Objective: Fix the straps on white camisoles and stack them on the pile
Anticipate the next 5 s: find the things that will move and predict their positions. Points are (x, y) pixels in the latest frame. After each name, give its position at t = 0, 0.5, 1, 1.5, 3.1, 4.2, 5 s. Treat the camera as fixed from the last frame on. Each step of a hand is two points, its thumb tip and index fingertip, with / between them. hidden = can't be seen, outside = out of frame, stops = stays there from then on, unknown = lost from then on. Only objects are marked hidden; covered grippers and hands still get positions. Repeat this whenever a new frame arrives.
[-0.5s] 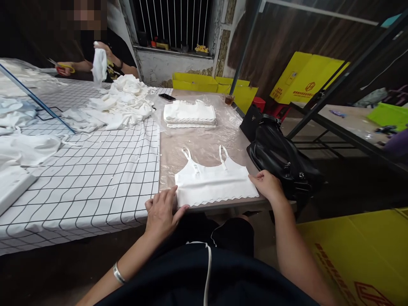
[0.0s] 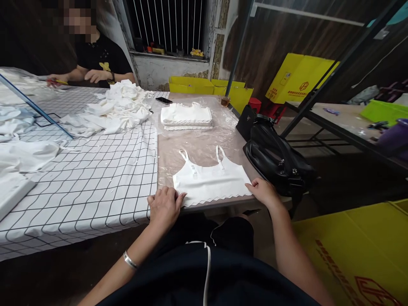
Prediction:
white camisole: (212, 184) (212, 186) (217, 186) (191, 79) (186, 114) stops
white camisole: hidden hidden hidden hidden (141, 111) (173, 169) (200, 171)
left hand: (182, 194)/(175, 199) (182, 196)/(177, 198) (180, 180)/(177, 178) (161, 65)/(163, 62) (124, 55)/(120, 59) (168, 136)/(161, 137) (191, 167)/(187, 177)
right hand: (247, 185)/(252, 189) (247, 186)/(252, 190) (253, 166)/(255, 165) (222, 62)/(223, 63) (215, 153)/(222, 151) (173, 163)/(178, 158) (213, 156)/(219, 160)

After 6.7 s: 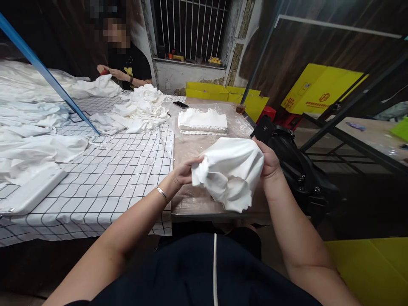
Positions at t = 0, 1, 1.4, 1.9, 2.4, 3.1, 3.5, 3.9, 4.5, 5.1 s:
white camisole: (229, 170) (238, 195) (243, 222) (234, 136) (217, 170) (214, 191) (219, 194) (222, 194) (222, 194) (223, 188)
left hand: (208, 161)/(210, 165) (246, 205)/(244, 206) (248, 188)/(249, 185) (198, 107)/(198, 107) (177, 178)/(175, 183) (194, 171)/(191, 175) (190, 182)/(187, 180) (198, 189)/(200, 181) (210, 210)/(220, 192) (211, 210)/(219, 193)
right hand: (248, 138)/(241, 147) (236, 207)/(230, 206) (255, 231)/(249, 229) (276, 135)/(283, 138) (258, 176)/(258, 174) (232, 187)/(232, 181) (241, 189)/(248, 189) (246, 183)/(246, 176) (195, 163)/(201, 161) (207, 122)/(206, 121)

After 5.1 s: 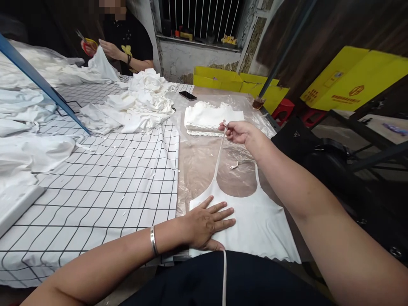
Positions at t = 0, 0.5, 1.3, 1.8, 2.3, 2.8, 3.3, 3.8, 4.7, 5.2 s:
white camisole: (244, 223) (238, 236) (238, 226) (236, 223) (235, 225) (236, 228) (236, 229) (236, 229) (237, 229) (235, 223)
left hand: (227, 255)/(236, 223) (222, 192)/(232, 191) (219, 170)/(226, 165) (222, 211)/(214, 204) (222, 210)/(218, 209) (221, 208)/(215, 212) (222, 208)/(214, 212) (221, 209)/(214, 212) (225, 236)/(227, 220) (219, 264)/(232, 241)
right hand: (222, 125)/(222, 125) (250, 217)/(243, 197) (226, 232)/(217, 227) (231, 180)/(232, 178) (231, 190)/(234, 188) (218, 206)/(219, 206) (218, 207)/(218, 204) (218, 206)/(220, 207) (221, 192)/(224, 183) (205, 163)/(209, 159)

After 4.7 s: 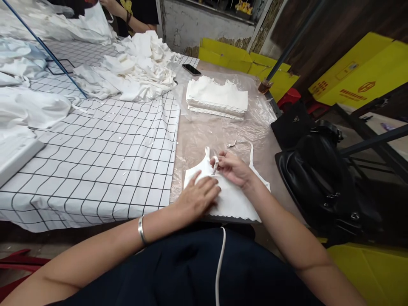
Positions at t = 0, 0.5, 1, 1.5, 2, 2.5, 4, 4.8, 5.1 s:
white camisole: (227, 195) (224, 192) (215, 196) (218, 197) (218, 197) (220, 197) (221, 198) (224, 196) (226, 196)
left hand: (215, 199)/(219, 187) (207, 222)/(221, 206) (232, 142)/(230, 140) (259, 154)/(262, 153) (266, 159)/(267, 161) (269, 165)/(270, 162) (264, 184)/(279, 177) (246, 170)/(243, 169) (242, 186)/(237, 183)
right hand: (217, 162)/(220, 156) (204, 137)/(208, 134) (230, 194)/(229, 185) (268, 158)/(259, 161) (274, 183)/(270, 185) (269, 172)/(272, 169) (287, 187)/(280, 192) (265, 171)/(264, 170) (264, 169)/(262, 169)

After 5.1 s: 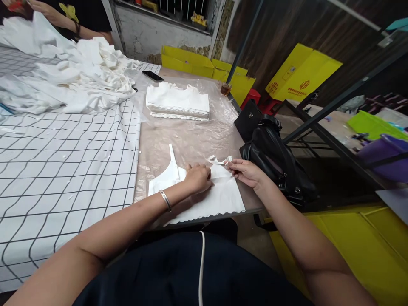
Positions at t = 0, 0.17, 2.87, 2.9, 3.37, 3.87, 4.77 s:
white camisole: (203, 196) (202, 197) (197, 192) (197, 192) (197, 192) (200, 192) (182, 97)

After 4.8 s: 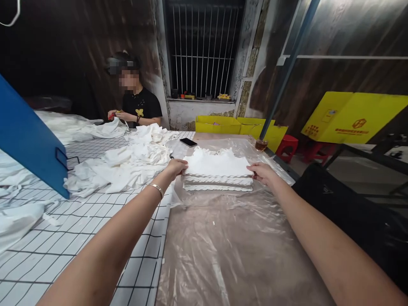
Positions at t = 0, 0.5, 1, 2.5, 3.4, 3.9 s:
white camisole: (217, 166) (219, 174) stops
white camisole: hidden (129, 176) (120, 164) outside outside (230, 240)
left hand: (190, 170)/(188, 166) (148, 168)/(144, 166) (116, 130)/(114, 135) (193, 289)/(189, 277) outside/(253, 298) (191, 224)/(206, 208)
right hand: (242, 169)/(251, 167) (249, 183)/(253, 172) outside/(335, 274) outside unknown

